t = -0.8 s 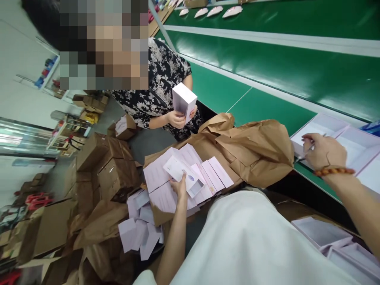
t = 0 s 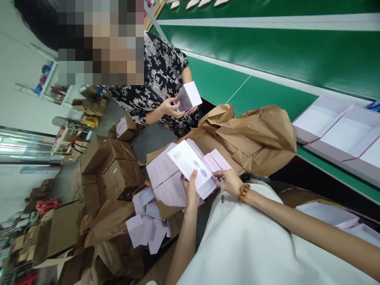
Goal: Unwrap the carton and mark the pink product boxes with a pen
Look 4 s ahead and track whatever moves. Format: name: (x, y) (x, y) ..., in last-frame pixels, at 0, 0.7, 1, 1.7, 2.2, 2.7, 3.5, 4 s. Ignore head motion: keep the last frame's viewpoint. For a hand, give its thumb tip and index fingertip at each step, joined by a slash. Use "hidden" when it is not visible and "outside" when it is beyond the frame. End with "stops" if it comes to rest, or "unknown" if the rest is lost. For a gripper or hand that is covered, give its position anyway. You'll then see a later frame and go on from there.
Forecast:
pen with black cap: (222, 188) outside outside outside outside outside outside (321, 270)
pink product box: (192, 167) (276, 190) (313, 214) (338, 235) (324, 227) (331, 233) (336, 248) (267, 198)
left hand: (195, 170)/(186, 171) (268, 197)/(235, 176) (287, 211)/(244, 180) (300, 223)/(248, 184) (295, 221)/(247, 184) (296, 222)/(251, 184) (271, 252)/(252, 179) (255, 201)/(227, 164)
right hand: (216, 181)/(211, 180) (314, 183)/(317, 203) (335, 196)/(345, 231) (338, 201)/(352, 238) (338, 203)/(351, 239) outside/(374, 220) (341, 197)/(351, 166) (277, 221)/(280, 225)

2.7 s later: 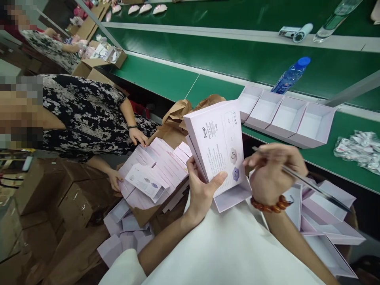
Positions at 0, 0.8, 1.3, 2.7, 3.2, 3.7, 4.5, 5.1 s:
pen with black cap: (302, 179) (299, 146) (242, 196) (273, 180) (260, 196) (261, 197) (262, 198) (268, 203)
pink product box: (218, 154) (231, 166) (200, 154) (226, 68) (230, 91) (230, 92) (233, 91) (233, 91)
left hand: (226, 170)/(202, 157) (220, 203)/(206, 155) (205, 169)/(187, 149) (218, 65)/(219, 72) (222, 94)/(218, 95) (223, 98)/(221, 94) (247, 121)/(243, 118) (241, 118)/(244, 116)
right hand: (282, 144)/(262, 151) (241, 140)/(248, 121) (217, 176)/(219, 177) (263, 160)/(258, 163) (257, 181)/(253, 184) unknown

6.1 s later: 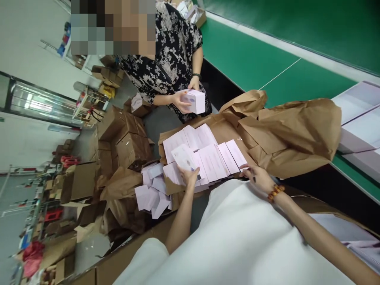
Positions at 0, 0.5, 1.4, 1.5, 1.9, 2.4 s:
pen with black cap: (252, 175) (262, 185) outside outside outside outside
pink product box: (186, 160) (234, 168) (323, 179) (324, 179) (321, 177) (317, 176)
left hand: (197, 167)/(176, 166) (238, 187)/(217, 163) (319, 211)/(271, 170) stops
right hand: (242, 170)/(239, 171) (234, 179)/(237, 156) outside outside outside outside

